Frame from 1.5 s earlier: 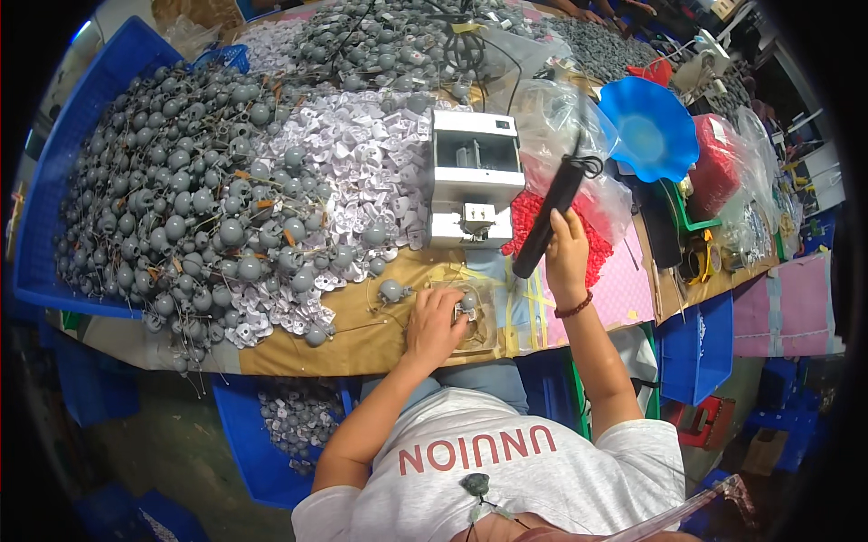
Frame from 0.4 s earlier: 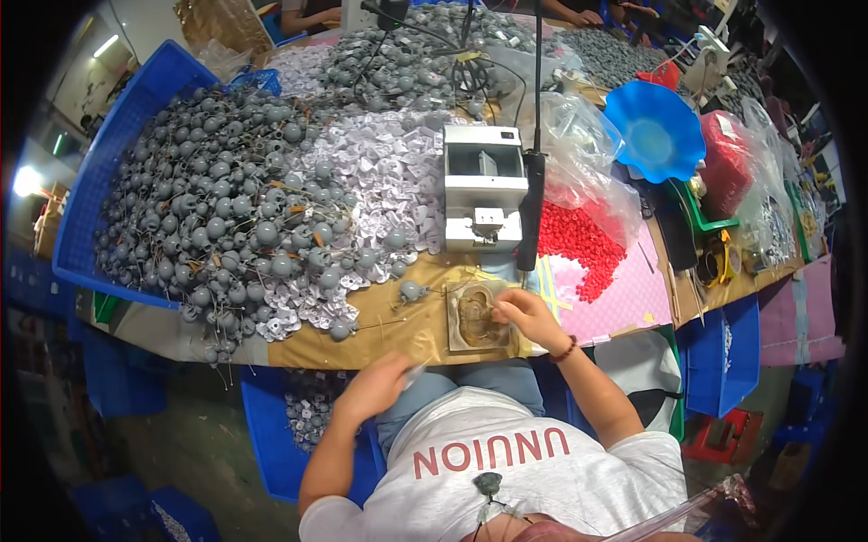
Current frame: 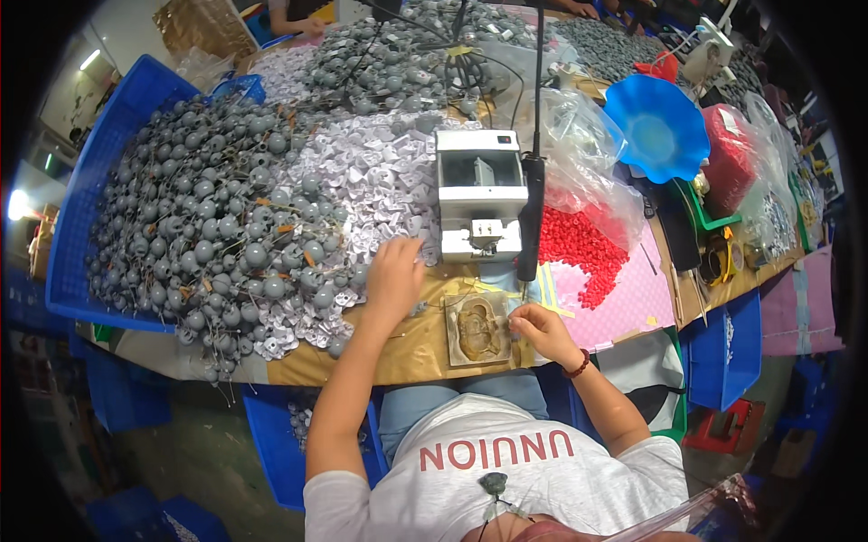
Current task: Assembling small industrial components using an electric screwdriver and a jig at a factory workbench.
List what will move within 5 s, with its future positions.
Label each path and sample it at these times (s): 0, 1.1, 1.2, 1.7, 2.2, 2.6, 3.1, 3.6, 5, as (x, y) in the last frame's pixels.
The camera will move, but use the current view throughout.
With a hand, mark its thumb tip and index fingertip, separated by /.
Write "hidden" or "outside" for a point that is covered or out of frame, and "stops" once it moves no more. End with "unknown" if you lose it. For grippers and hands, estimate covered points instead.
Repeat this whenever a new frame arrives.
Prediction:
gray ball part with wire: (408, 305) (408, 305) (408, 305) (408, 305) (406, 305) (406, 334) (442, 340) (460, 357) (524, 331)
small white plastic shell: hidden (418, 349) (422, 345) (476, 326) stops
left hand: (417, 267)/(416, 247) (418, 357)/(415, 340) (427, 356)/(421, 339) (468, 335)/(470, 309) (407, 318)/(399, 292) (422, 355)/(399, 317) (454, 352)/(450, 326) (458, 378)/(478, 359) (465, 350)/(475, 328)
right hand: (515, 323)/(511, 320) (585, 251)/(587, 243) (593, 242)/(597, 235) (506, 320)/(505, 312) (478, 333)/(477, 326) (483, 338)/(481, 321) (482, 353)/(470, 355) (489, 344)/(482, 335) (523, 337)/(515, 316)

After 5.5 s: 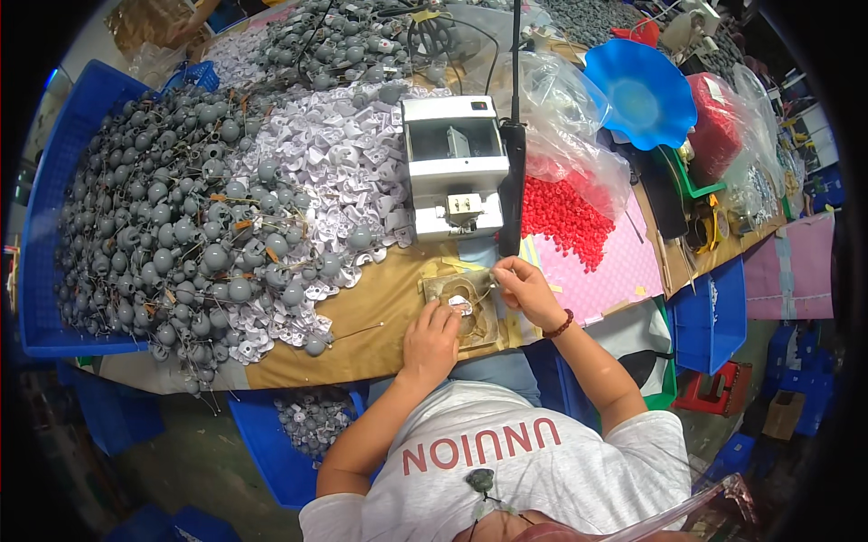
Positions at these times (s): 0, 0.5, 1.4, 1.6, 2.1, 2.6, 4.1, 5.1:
black electric screwdriver: (511, 190) (511, 190) (511, 190) (521, 192) (510, 134) (505, 210) (518, 266) (513, 190)
gray ball part with wire: (493, 309) (475, 307) (465, 303) (466, 301) (467, 303) (466, 303) (462, 295) (457, 310)
left hand: (448, 335)/(460, 312) (449, 333)/(457, 314) (457, 314)/(457, 291) (458, 315)/(457, 292) (459, 314)/(456, 294) (460, 313)/(457, 293) (459, 312)/(454, 288) (458, 316)/(455, 297)
right hand: (498, 279)/(496, 274) (475, 311)/(474, 304) (507, 198)/(524, 177) (506, 194)/(524, 170) (463, 150)/(482, 115) (459, 240)/(470, 183) (475, 284)/(482, 270) (455, 270)/(456, 264)

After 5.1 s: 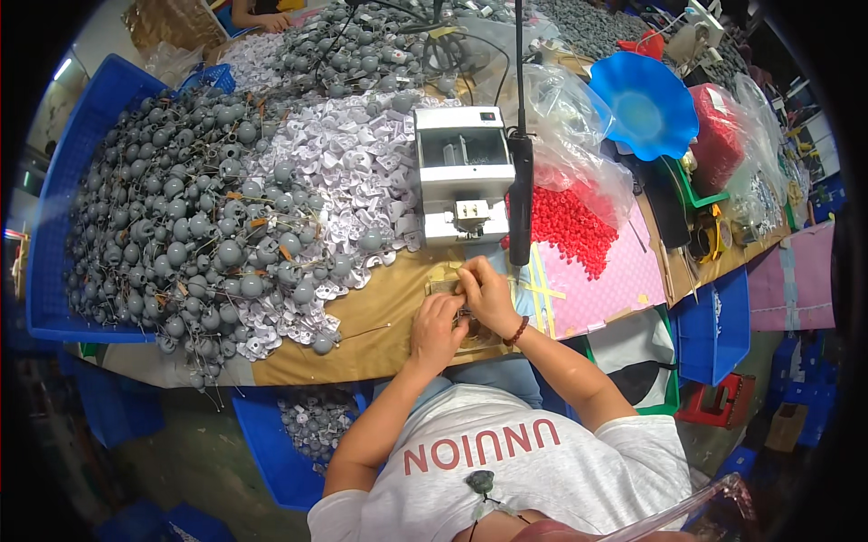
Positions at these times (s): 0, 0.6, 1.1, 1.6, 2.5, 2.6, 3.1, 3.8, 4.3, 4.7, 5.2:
gray ball part with wire: (370, 241) (370, 241) (370, 241) (370, 241) hidden hidden (436, 335) hidden hidden (512, 291) (487, 287)
small white plastic shell: hidden hidden hidden (402, 333) (462, 309) stops
left hand: (463, 320)/(461, 300) (365, 363)/(364, 352) (406, 241)/(406, 224) (402, 349)/(404, 335) (371, 229)/(361, 215) (370, 212)/(362, 202) (441, 282)/(448, 273) (461, 358)/(460, 345) (459, 334)/(464, 308) stops
right hand: (462, 275)/(463, 269) (493, 287)/(486, 285) (560, 275)/(561, 269) (564, 262)/(564, 256) (470, 325)/(467, 315) (472, 320)/(470, 307) (474, 283)/(469, 256) (479, 330)/(466, 313) (499, 330)/(484, 310) (507, 308)/(512, 289) (486, 296)/(487, 281)

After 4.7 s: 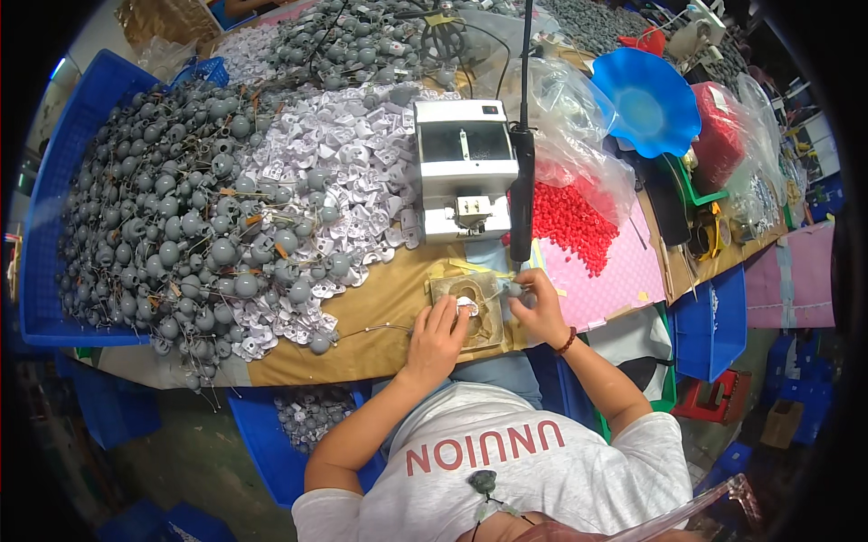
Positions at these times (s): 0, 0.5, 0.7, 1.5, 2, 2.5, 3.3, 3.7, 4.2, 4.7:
black electric screwdriver: (522, 195) (522, 195) (522, 195) (522, 195) (522, 195) (591, 203) (524, 244) (527, 272) (525, 304) (530, 243)
gray ball part with wire: (513, 289) (489, 284) (476, 295) (469, 296) (470, 299) (472, 310) (474, 311) (472, 306) (470, 301) (467, 296)
left hand: (455, 334)/(463, 311) (456, 332)/(462, 310) (455, 332)/(462, 311) (458, 330)/(464, 316) (469, 319)/(467, 292) (465, 317)/(466, 295) (464, 315)/(464, 293) stops
right hand: (507, 305)/(513, 287) (487, 294)/(487, 278) (468, 304)/(485, 293) (464, 311)/(474, 294) (496, 263)/(501, 238) (531, 203)/(566, 162) (473, 272)/(489, 215) (474, 293)/(476, 262) (469, 315)/(467, 298) (488, 265)/(496, 250)

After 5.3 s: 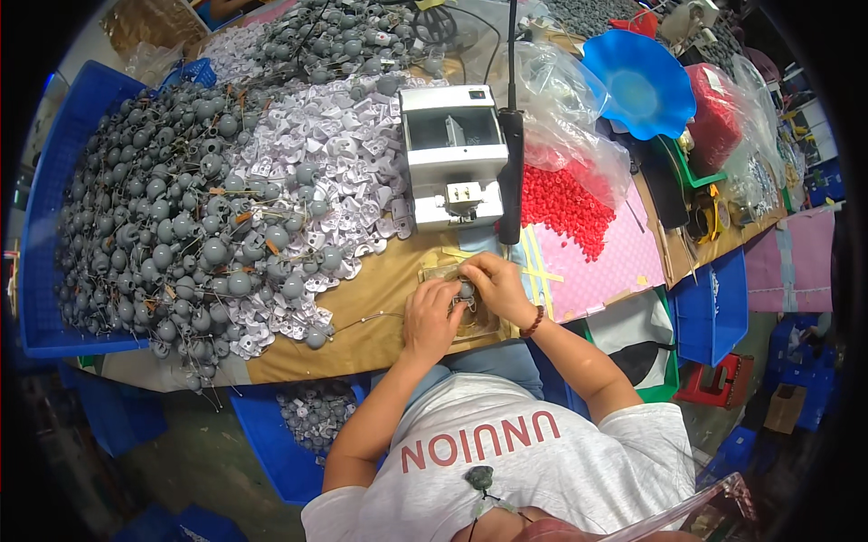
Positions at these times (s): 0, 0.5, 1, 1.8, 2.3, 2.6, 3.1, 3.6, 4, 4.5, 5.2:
gray ball part with wire: hidden hidden hidden hidden hidden hidden (368, 64) (415, 259) (419, 320) (445, 348) (413, 310)
small white plastic shell: hidden hidden hidden (429, 276) (456, 296) stops
thin metal hook tool: hidden (460, 275) (507, 263) (508, 260) hidden hidden hidden hidden hidden hidden hidden
left hand: (461, 309)/(456, 289) (449, 325)/(445, 305) (384, 284)/(381, 270) (423, 287)/(423, 271) (446, 299)/(441, 265) (363, 122)/(365, 113) (387, 94)/(377, 74) (415, 277)/(410, 218) (421, 333)/(414, 304) (462, 352)/(455, 351) (455, 324)/(459, 296)
right hand: (464, 270)/(463, 266) (471, 254)/(463, 254) (511, 284)/(509, 282) (519, 261)/(510, 257) (466, 309)/(464, 300) (467, 312)/(464, 298) (489, 276)/(487, 269) (442, 260)/(430, 219) (479, 307)/(471, 295) (474, 316)/(460, 301) (488, 313)/(465, 297)

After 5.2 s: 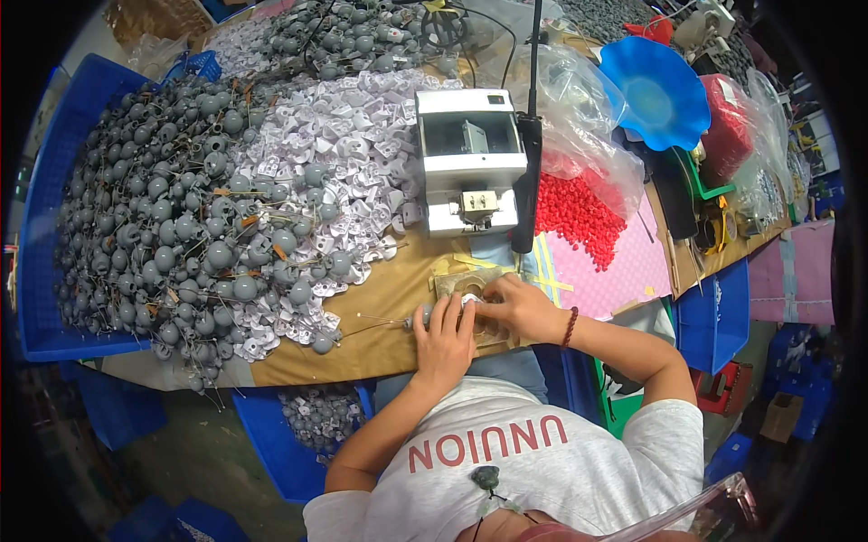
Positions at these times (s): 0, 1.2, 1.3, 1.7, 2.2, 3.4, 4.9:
black electric screwdriver: (526, 184) (526, 184) (526, 184) (526, 184) (604, 202) (493, 146) (614, 209)
gray ball part with wire: (422, 317) (476, 297) (474, 294) (473, 292) (475, 300) stops
left hand: (464, 332)/(469, 304) (461, 331)/(467, 312) (461, 331)/(467, 312) (469, 314)/(467, 291) stops
right hand: (497, 321)/(475, 306) (479, 312)/(481, 287) (478, 311)/(480, 285) (487, 284)/(495, 251) (532, 203)/(576, 158) (454, 182)/(467, 149) (554, 209)/(585, 160)

